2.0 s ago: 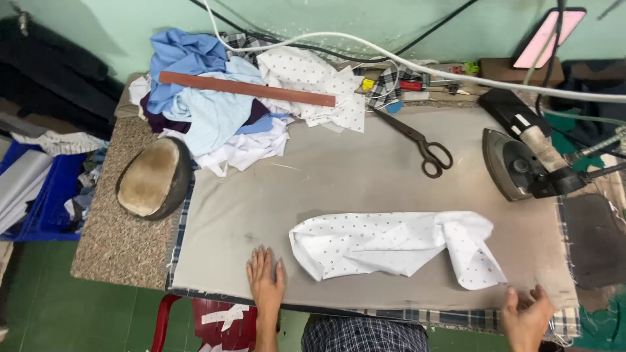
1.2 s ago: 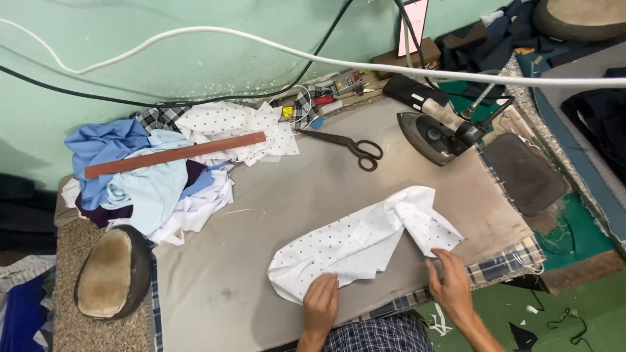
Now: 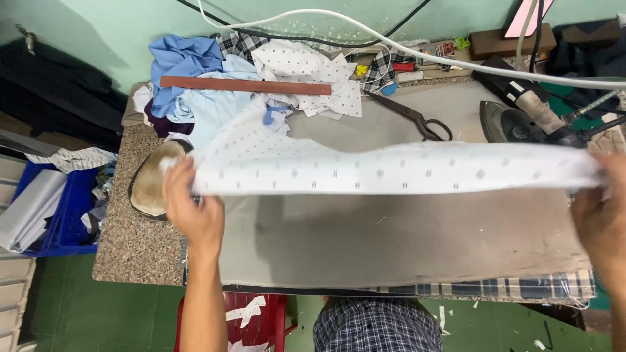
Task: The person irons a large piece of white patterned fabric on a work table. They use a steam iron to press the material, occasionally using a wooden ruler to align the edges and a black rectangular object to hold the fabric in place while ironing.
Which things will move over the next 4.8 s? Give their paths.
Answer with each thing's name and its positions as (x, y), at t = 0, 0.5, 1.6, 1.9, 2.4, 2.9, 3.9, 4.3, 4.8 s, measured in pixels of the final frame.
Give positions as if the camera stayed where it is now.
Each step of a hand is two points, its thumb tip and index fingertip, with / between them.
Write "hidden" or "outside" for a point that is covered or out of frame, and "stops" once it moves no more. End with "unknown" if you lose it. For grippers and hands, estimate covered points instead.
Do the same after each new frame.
white patterned fabric piece: (381, 170) (362, 323) (355, 213) (356, 210) (351, 208) stops
steam iron: (523, 124) (523, 124) (523, 124) (523, 124) (523, 124) (526, 150) (278, 237) (231, 248) (292, 236)
left hand: (204, 174)/(195, 166) (191, 300)/(193, 290) (288, 218)/(271, 204) (286, 206)/(269, 196) (311, 278)/(287, 266) (344, 266)/(319, 251) (202, 247)/(185, 242) (192, 259)/(174, 252) (209, 249)/(187, 244)
right hand: (580, 195)/(575, 159) (514, 326)/(511, 326) (435, 221)/(447, 203) (442, 191)/(459, 175) (542, 147)/(552, 116) (518, 125)/(543, 132) (256, 235)/(274, 222) (208, 255)/(221, 243) (265, 229)/(281, 226)

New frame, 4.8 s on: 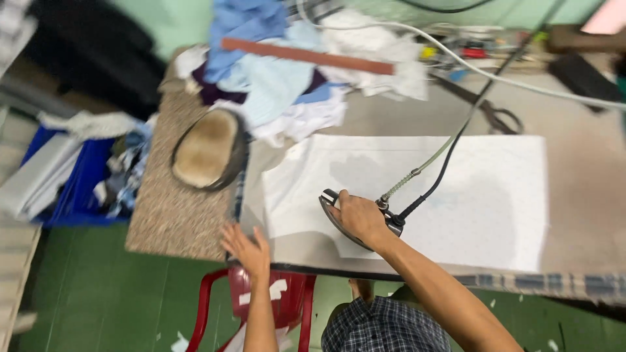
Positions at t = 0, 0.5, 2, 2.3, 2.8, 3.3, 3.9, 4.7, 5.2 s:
steam iron: (357, 219) (472, 214) (360, 184) (416, 165) (497, 157) (540, 159) (436, 229) (354, 240) (438, 236)
left hand: (258, 228)/(237, 221) (368, 214)/(348, 194) (327, 198)/(306, 182) (368, 167)/(350, 147) (374, 163)/(356, 148) (373, 163)/(356, 148) (324, 222)/(305, 205) (268, 238)/(255, 222) (355, 205)/(337, 183)
right hand: (331, 210)/(346, 208) (463, 191)/(477, 198) (338, 166)/(351, 166) (402, 139)/(414, 144) (495, 126)/(511, 134) (545, 128)/(563, 135) (415, 233)/(426, 223) (322, 251)/(338, 237) (414, 218)/(431, 224)

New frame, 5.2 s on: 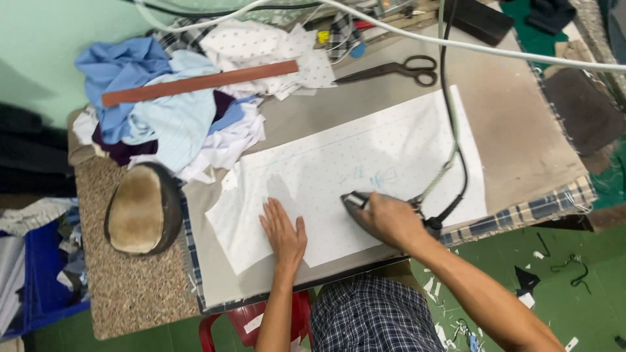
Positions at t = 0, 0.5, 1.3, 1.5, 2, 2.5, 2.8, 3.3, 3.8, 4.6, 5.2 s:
white patterned fabric piece: (352, 178) (352, 178) (352, 178) (352, 178) (362, 183) (377, 207) stops
steam iron: (386, 217) (483, 188) (531, 135) (525, 135) (525, 135) (525, 135) (525, 135) (529, 136) (516, 144) (244, 257) (285, 238)
left hand: (300, 217)/(275, 200) (318, 202)/(295, 188) (317, 202)/(294, 184) (318, 202)/(293, 184) (304, 229)/(279, 215) (318, 269)/(293, 249) (334, 251)/(310, 234) (488, 240)/(472, 208) (447, 228)/(425, 203) (236, 325)/(210, 328) (269, 253)/(243, 240)
right hand: (348, 218)/(369, 215) (481, 160)/(500, 169) (560, 155)/(568, 117) (501, 158)/(537, 123) (433, 226)/(440, 191) (470, 244)/(477, 210) (530, 161)/(562, 122) (527, 112)/(532, 113) (523, 149)/(520, 123) (217, 278)/(228, 256) (253, 244)/(269, 232)

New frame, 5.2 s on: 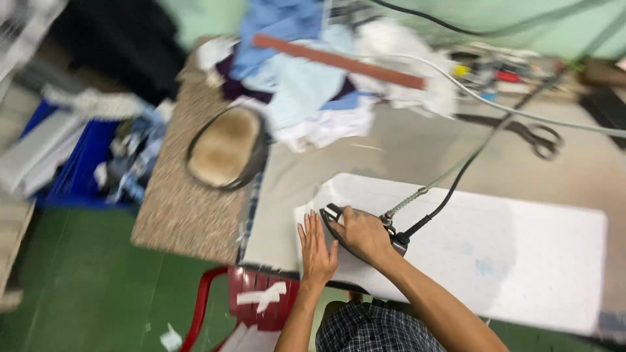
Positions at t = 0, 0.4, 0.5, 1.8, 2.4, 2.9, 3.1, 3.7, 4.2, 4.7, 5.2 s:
steam iron: (360, 233) (478, 241) (515, 238) (597, 221) (569, 224) (519, 221) (464, 213) (367, 191) (320, 170) (352, 182) (489, 204)
black rectangular block: (606, 112) (606, 112) (606, 112) outside (472, 266) (445, 274) (445, 274) (445, 274) (445, 274) (445, 274) (452, 268)
left hand: (336, 239)/(319, 216) (387, 230)/(374, 203) (385, 228)/(374, 201) (489, 249)/(467, 219) (494, 294)/(476, 252) (440, 260)/(420, 230) (382, 215)/(371, 196) (302, 217)/(281, 206) (298, 217)/(275, 207) (334, 231)/(320, 221) (479, 294)/(464, 253)
right hand: (332, 224)/(349, 220) (455, 218)/(468, 225) (496, 211)/(509, 220) outside (556, 217)/(570, 196) (502, 211)/(512, 199) (450, 209)/(451, 189) (346, 188)/(359, 177) (301, 166)/(317, 156) (329, 169)/(344, 166) (465, 179)/(479, 185)

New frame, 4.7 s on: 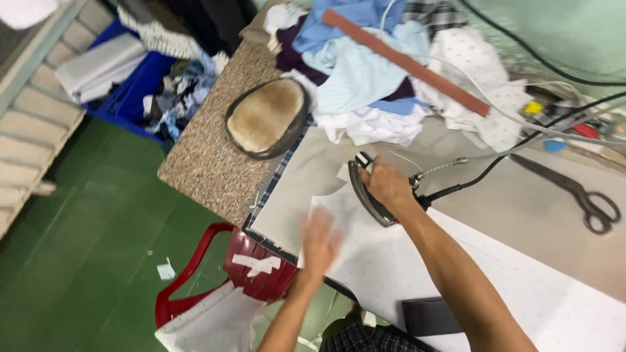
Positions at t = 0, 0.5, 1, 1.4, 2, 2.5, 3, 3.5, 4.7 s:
steam iron: (381, 191) (519, 263) outside outside (527, 298) (365, 224) (333, 203) (424, 230) outside
black rectangular block: (435, 316) (453, 310) (481, 267) (484, 252) (309, 210) (285, 213) (282, 213) (338, 200) (466, 219)
left hand: (346, 233)/(336, 219) (474, 347)/(473, 301) (504, 296)/(515, 267) (507, 277)/(520, 256) (327, 217)/(314, 205) (298, 216)/(280, 206) (284, 217)/(271, 212) (350, 215)/(345, 192) (468, 241)/(481, 215)
right hand: (362, 170)/(378, 171) (503, 228)/(516, 239) outside outside (510, 287)/(525, 281) (340, 224)/(355, 213) (312, 202)/(327, 190) (404, 205)/(420, 213) outside

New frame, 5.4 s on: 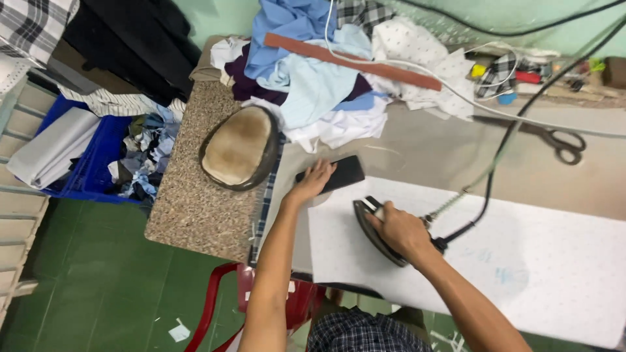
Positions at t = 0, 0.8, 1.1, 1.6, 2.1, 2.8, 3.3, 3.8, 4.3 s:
white patterned fabric piece: (469, 256) (469, 256) (469, 256) (469, 256) (469, 256) (469, 256) (476, 256) (457, 255) (435, 232)
steam iron: (391, 232) (363, 264) (492, 279) outside outside outside outside stops
black rectangular block: (335, 175) (332, 175) (335, 175) (430, 201) (538, 177) (541, 161) stops
left hand: (335, 178)/(332, 164) (314, 181)/(324, 167) (340, 191)/(341, 166) (425, 217)/(443, 193) (541, 196)/(547, 170) (557, 245)/(561, 218) (397, 267)/(374, 244) (383, 216)/(362, 195) (368, 189)/(348, 172)
right hand: (368, 215)/(387, 217) (329, 262)/(345, 260) (429, 241)/(441, 250) (594, 234)/(605, 243) outside outside (573, 267)/(595, 248) (549, 269)/(568, 250) (541, 239)/(560, 218)

